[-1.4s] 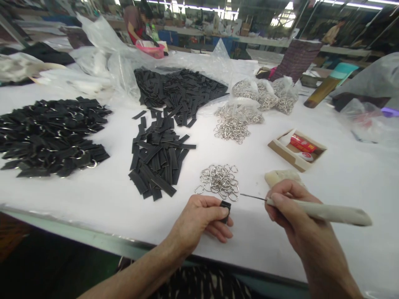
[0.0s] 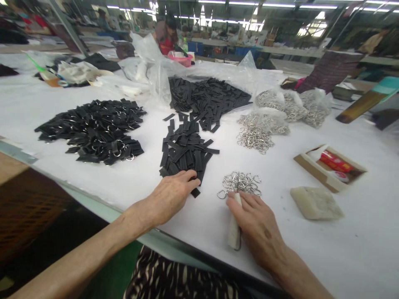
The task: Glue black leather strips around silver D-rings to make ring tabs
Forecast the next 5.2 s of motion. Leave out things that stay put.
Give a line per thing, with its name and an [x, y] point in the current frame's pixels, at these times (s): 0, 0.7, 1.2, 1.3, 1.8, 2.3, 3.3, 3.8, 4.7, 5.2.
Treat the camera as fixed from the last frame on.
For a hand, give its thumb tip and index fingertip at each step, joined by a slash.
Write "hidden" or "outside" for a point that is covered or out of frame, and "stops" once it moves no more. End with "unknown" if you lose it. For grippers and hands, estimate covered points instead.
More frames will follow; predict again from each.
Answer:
cloth-wrapped glue applicator tool: [236, 218] [235, 209] [251, 212] [248, 212] [245, 214] [248, 213] [243, 211] [238, 213] [241, 233] [243, 237]
black leather strip: [193, 189] [196, 183] [217, 213] [219, 214] [221, 208] [222, 209] [220, 207] [220, 208] [221, 202] [222, 205]
silver D-ring: [222, 194] [222, 192] [230, 194] [229, 197] [231, 196] [231, 196] [230, 194] [229, 198] [222, 197] [224, 205]
left hand: [185, 186]/[198, 188] [195, 184]/[198, 191] [224, 212]/[231, 215] [224, 211]/[232, 215] [225, 205]/[231, 212] [223, 207]/[229, 214] [223, 207]/[228, 215] [225, 206]/[229, 214] [226, 201]/[228, 193] [227, 200]/[221, 201]
right hand: [237, 206]/[228, 207] [231, 199]/[224, 202] [236, 203]/[237, 205] [235, 205]/[237, 207] [240, 204]/[236, 204] [238, 200]/[237, 204] [241, 198]/[235, 198] [244, 199]/[233, 200] [238, 215]/[227, 222] [235, 219]/[228, 226]

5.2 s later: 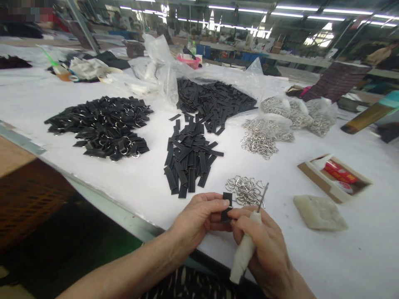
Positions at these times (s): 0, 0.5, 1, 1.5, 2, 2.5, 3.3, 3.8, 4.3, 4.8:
cloth-wrapped glue applicator tool: [248, 241] [253, 221] [251, 218] [250, 217] [250, 216] [247, 216] [267, 219] [388, 252] outside outside
black leather strip: [227, 208] [229, 203] [229, 205] [229, 205] [228, 206] [227, 204] [227, 207] [234, 208] [256, 211] [268, 217]
silver D-ring: [228, 208] [231, 208] [230, 211] [230, 212] [229, 212] [228, 212] [228, 216] [236, 216] [259, 219] [271, 226]
left hand: [233, 203]/[226, 203] [238, 210]/[237, 206] [233, 207]/[236, 207] [231, 210]/[236, 211] [235, 210]/[240, 213] [236, 208]/[236, 213] [234, 206]/[236, 212] [242, 206]/[242, 214] [265, 214]/[261, 217] [278, 219]/[275, 223]
right hand: [239, 223]/[233, 230] [239, 209]/[244, 211] [237, 207]/[239, 202] [237, 208]/[240, 207] [236, 207]/[240, 206] [235, 206]/[237, 206] [246, 205]/[251, 206] [342, 225]/[337, 222] outside/[373, 229] [357, 210]/[354, 222]

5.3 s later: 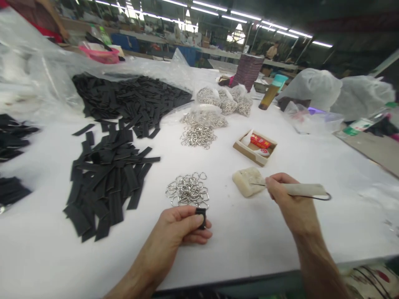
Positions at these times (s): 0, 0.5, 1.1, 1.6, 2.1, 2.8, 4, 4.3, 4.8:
cloth-wrapped glue applicator tool: [294, 189] [264, 203] [246, 201] [256, 188] [266, 228] [230, 237] [210, 230] [210, 232] [210, 235]
black leather strip: [201, 218] [203, 219] [204, 221] [203, 226] [198, 224] [130, 206] [16, 177] stops
silver D-ring: [203, 227] [203, 229] [202, 232] [200, 238] [193, 239] hidden hidden hidden hidden
left hand: [208, 216]/[209, 223] [206, 220]/[210, 223] [206, 223]/[209, 228] [205, 225]/[207, 235] [198, 224]/[198, 233] [119, 213]/[119, 211] [192, 215]/[197, 214] [161, 199]/[167, 201] [97, 212]/[110, 209]
right hand: [267, 179]/[270, 189] [235, 196]/[238, 211] [220, 199]/[227, 213] [231, 186]/[236, 200] [227, 213]/[231, 212] [214, 225]/[209, 213] [215, 223]/[204, 228] [215, 224]/[202, 223] [217, 228]/[202, 222]

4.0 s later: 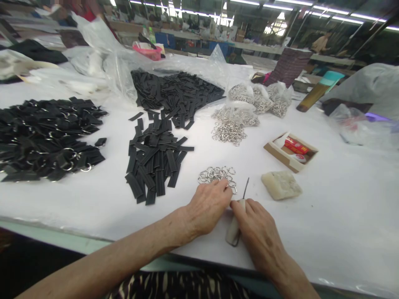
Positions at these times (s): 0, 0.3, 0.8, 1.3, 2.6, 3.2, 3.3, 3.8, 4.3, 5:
cloth-wrapped glue applicator tool: [238, 218] [236, 219] [236, 222] [239, 224] [239, 216] [241, 211] [245, 217] [225, 239] [231, 229] [227, 215]
black leather strip: [174, 177] [174, 177] [174, 177] [175, 171] [207, 210] [210, 215] [206, 213] [206, 208] [205, 204] [203, 204]
silver D-ring: hidden hidden hidden [229, 208] [218, 207] [212, 211] [208, 207] [205, 203] [207, 208] [204, 212]
left hand: [221, 200]/[225, 201] [197, 180]/[200, 184] [150, 180]/[157, 180] [172, 184]/[175, 187] [203, 213]/[213, 217] [210, 214]/[215, 205] [208, 212]/[211, 196] [209, 208]/[211, 197] [208, 201]/[210, 205] [207, 206]/[211, 207]
right hand: [243, 212]/[232, 214] [242, 213]/[230, 210] [243, 217]/[229, 209] [240, 220]/[230, 213] [228, 208]/[225, 205] [228, 203]/[228, 204] [231, 204]/[230, 204] [218, 222]/[211, 235] [215, 212]/[220, 210] [210, 206]/[216, 203]

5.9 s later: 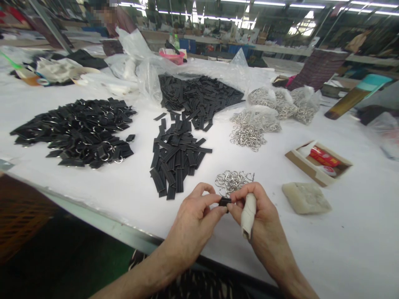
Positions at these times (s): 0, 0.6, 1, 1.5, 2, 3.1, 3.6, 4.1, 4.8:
cloth-wrapped glue applicator tool: [249, 211] [247, 208] [244, 208] [242, 208] [242, 210] [257, 213] [382, 242] [388, 224] [394, 229]
black leather strip: [224, 202] [223, 199] [222, 199] [221, 199] [221, 199] [223, 203] [230, 203] [241, 203] [242, 205]
silver D-ring: [225, 209] [224, 207] [223, 207] [223, 207] [223, 208] [225, 212] [232, 211] [244, 211] [244, 213]
left hand: [227, 206]/[230, 214] [230, 203]/[236, 203] [228, 203]/[235, 201] [226, 202]/[233, 202] [227, 202]/[232, 206] [227, 202]/[231, 207] [234, 201]/[236, 209] [248, 203]/[247, 209] [248, 205]/[249, 212]
right hand: [231, 203]/[236, 201] [230, 198]/[236, 198] [229, 198]/[234, 199] [228, 197]/[232, 198] [228, 199]/[233, 199] [237, 199]/[243, 201] [335, 212]/[321, 207] [344, 196]/[344, 212] [340, 198]/[342, 214]

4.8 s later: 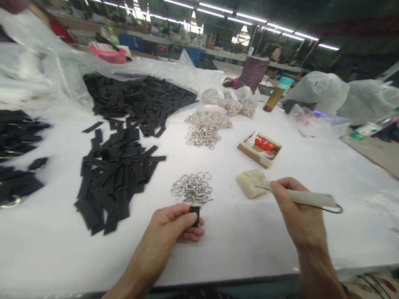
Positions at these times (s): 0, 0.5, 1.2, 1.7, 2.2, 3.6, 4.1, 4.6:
cloth-wrapped glue applicator tool: [302, 198] [256, 213] [240, 206] [260, 196] [242, 239] [187, 240] [213, 233] [193, 241]
black leather strip: [195, 216] [194, 218] [194, 222] [192, 224] [184, 224] hidden hidden hidden
silver D-ring: [197, 224] [197, 228] [196, 231] [194, 234] [186, 234] hidden hidden hidden
silver D-ring: hidden hidden hidden hidden hidden [179, 209] [198, 210] [191, 214]
left hand: [200, 214]/[203, 221] [199, 216]/[204, 220] [198, 222]/[204, 226] [196, 222]/[200, 232] [189, 219]/[193, 229] [126, 214]/[125, 210] [127, 210]/[129, 216] [135, 206]/[140, 211]
right hand: [271, 182]/[275, 195] [229, 201]/[233, 216] [217, 200]/[222, 214] [235, 189]/[236, 198] [213, 216]/[213, 217] [186, 221]/[179, 225] [206, 219]/[198, 220] [196, 221]/[188, 223]

